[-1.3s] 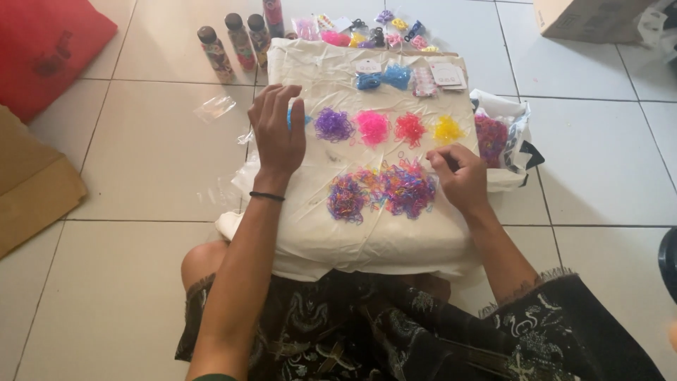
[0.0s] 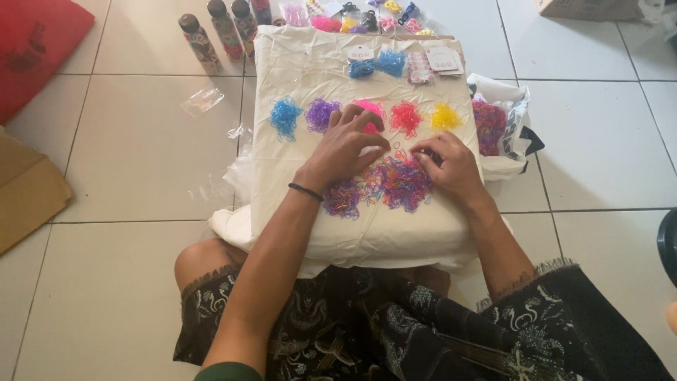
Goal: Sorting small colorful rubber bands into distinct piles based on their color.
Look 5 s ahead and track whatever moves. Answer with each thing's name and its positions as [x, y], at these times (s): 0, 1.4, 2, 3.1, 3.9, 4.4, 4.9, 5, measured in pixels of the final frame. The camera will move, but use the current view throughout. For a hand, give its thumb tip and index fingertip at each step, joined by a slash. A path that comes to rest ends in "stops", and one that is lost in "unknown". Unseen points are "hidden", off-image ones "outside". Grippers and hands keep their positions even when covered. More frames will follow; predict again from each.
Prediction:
left hand: [382, 152]/[383, 151] [374, 153]/[374, 148] [386, 152]/[388, 151] [389, 148]/[397, 144] [388, 152]/[388, 149] [382, 129]/[376, 125] [316, 117]/[318, 114] [317, 116]/[320, 111]

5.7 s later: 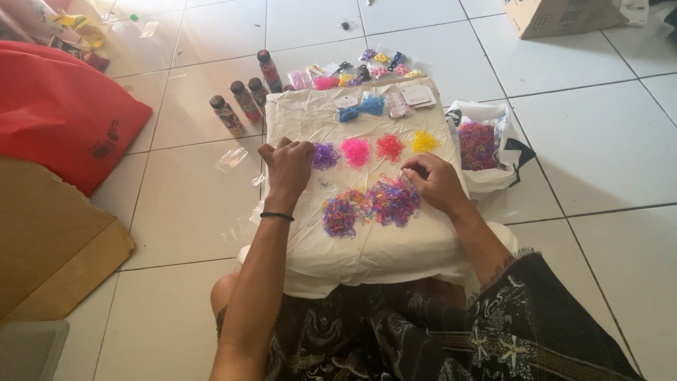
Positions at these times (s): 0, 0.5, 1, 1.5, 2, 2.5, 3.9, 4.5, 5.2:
left hand: [311, 151]/[315, 151] [311, 150]/[313, 152] [315, 141]/[314, 132] [269, 135]/[272, 131] [265, 136]/[269, 132] [269, 134]/[272, 132] [281, 133]/[278, 131] stops
right hand: [406, 172]/[403, 169] [406, 173]/[403, 169] [405, 173]/[404, 169] [388, 161]/[388, 155] [346, 186]/[360, 185] [360, 141]/[371, 138] [345, 151]/[347, 149] [382, 131]/[388, 127] [408, 132]/[411, 129]

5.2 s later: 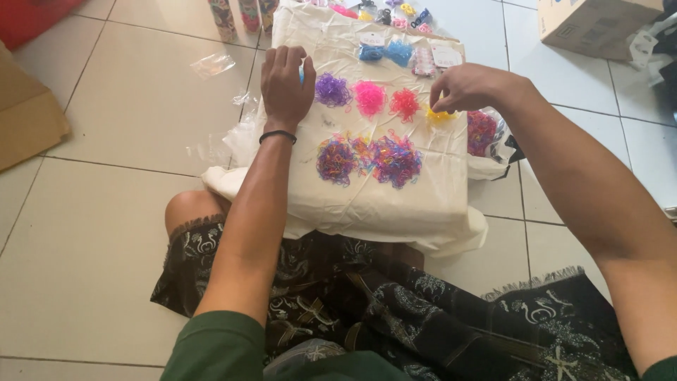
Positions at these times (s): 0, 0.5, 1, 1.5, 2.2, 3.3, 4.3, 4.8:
right hand: [436, 112]/[437, 110] [440, 117]/[444, 110] [457, 107]/[455, 105] [455, 105]/[450, 96] [378, 88]/[379, 87] [372, 104]/[367, 106] [382, 82]/[377, 85] [379, 133]/[377, 129]

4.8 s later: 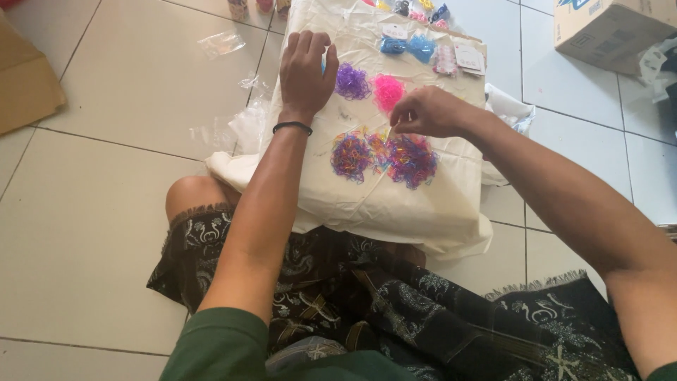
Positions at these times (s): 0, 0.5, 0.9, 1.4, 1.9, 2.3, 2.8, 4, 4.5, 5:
right hand: [397, 132]/[395, 128] [385, 137]/[385, 135] [394, 128]/[393, 126] [396, 128]/[392, 125] [393, 122]/[395, 128] [394, 131]/[389, 125] [383, 132]/[375, 128] [381, 128]/[369, 118] [417, 126]/[408, 117] [420, 139]/[412, 128]

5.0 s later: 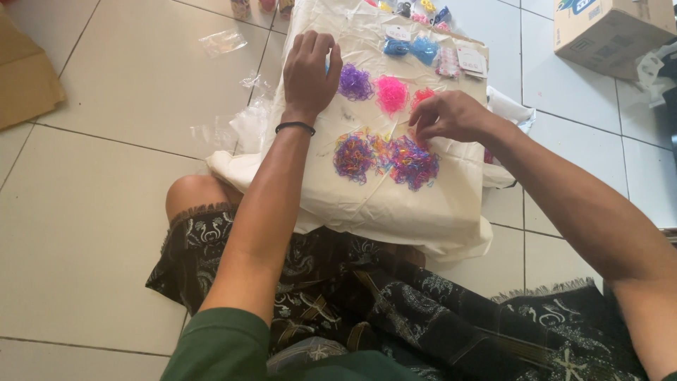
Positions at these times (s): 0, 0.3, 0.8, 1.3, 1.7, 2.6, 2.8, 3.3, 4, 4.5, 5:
small red rubber band: hidden hidden [421, 137] [409, 122] [404, 108] [402, 91] [401, 93] [428, 78] hidden hidden hidden
left hand: [334, 47]/[333, 47] [335, 48]/[333, 48] [333, 47]/[332, 48] [385, 86]/[377, 89] [401, 116]/[399, 106] [389, 95]/[388, 91] [391, 94]/[388, 92] [394, 103]/[400, 96] [387, 85]/[389, 83] [384, 83]/[384, 82] [382, 82]/[383, 82]
right hand: [421, 140]/[413, 129] [420, 139]/[411, 129] [421, 133]/[415, 124] [414, 118]/[413, 95] [406, 107]/[404, 74] [414, 93]/[404, 83] [413, 88]/[405, 81] [432, 77]/[430, 74] [456, 103]/[456, 103] [409, 131]/[410, 130] [408, 132]/[402, 129]

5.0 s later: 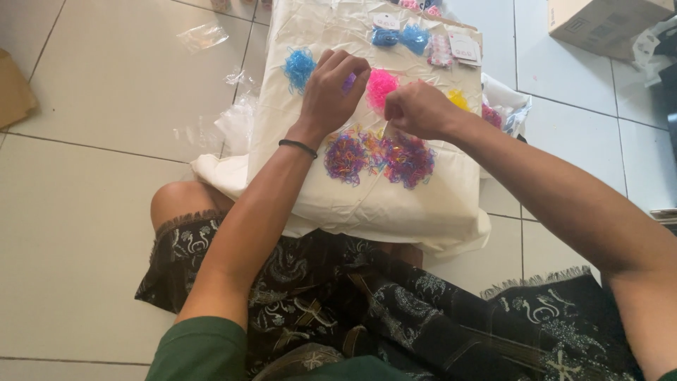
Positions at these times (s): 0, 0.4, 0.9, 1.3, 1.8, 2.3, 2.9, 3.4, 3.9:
right hand: [397, 122]/[391, 119] [390, 136]/[390, 128] [385, 136]/[385, 126] [390, 127]/[387, 125] [398, 126]/[401, 123] [395, 128]/[397, 126] [386, 139]/[386, 131] [391, 133]/[391, 130] [382, 131]/[380, 126]

